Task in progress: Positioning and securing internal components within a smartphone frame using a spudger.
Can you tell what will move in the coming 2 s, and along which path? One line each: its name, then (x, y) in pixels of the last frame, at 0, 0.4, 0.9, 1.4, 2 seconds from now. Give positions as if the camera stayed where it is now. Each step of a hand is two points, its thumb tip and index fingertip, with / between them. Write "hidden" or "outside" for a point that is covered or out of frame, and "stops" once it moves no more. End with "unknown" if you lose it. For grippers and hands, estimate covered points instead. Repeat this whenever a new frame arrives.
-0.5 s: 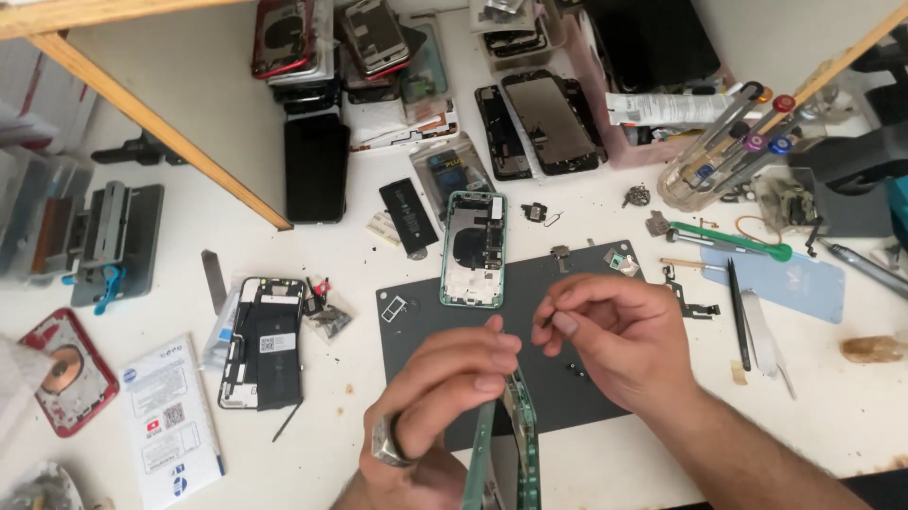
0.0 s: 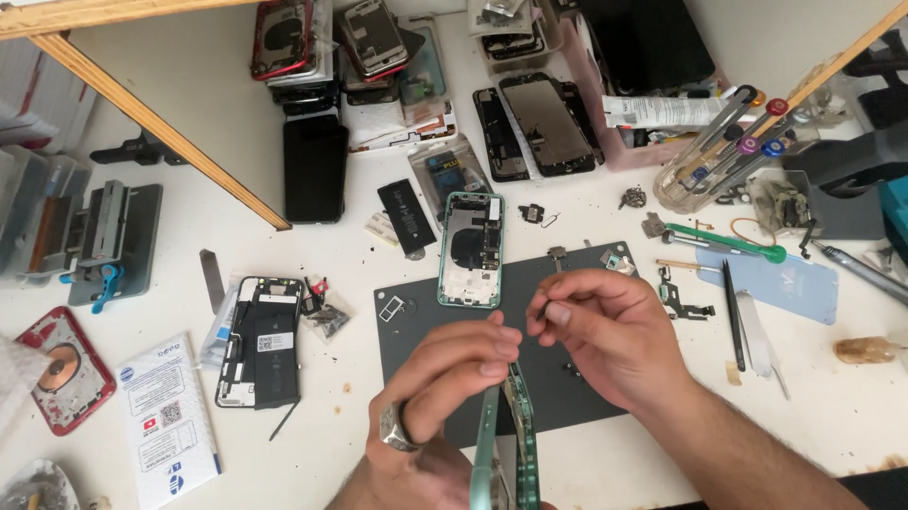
mint green phone frame: (505, 442) (501, 437) (494, 435) (450, 320) (451, 322)
tiny dark phone component: (542, 313) (539, 314) (538, 314) (532, 314) (526, 328)
left hand: (520, 496)/(504, 365) (516, 499)/(504, 365) (532, 501)/(494, 355) (492, 345)/(490, 290) (508, 342)/(484, 287)
right hand: (554, 313)/(551, 298) (552, 316)/(548, 299) (553, 316)/(547, 299) (543, 323)/(555, 308) (541, 329)/(551, 315)

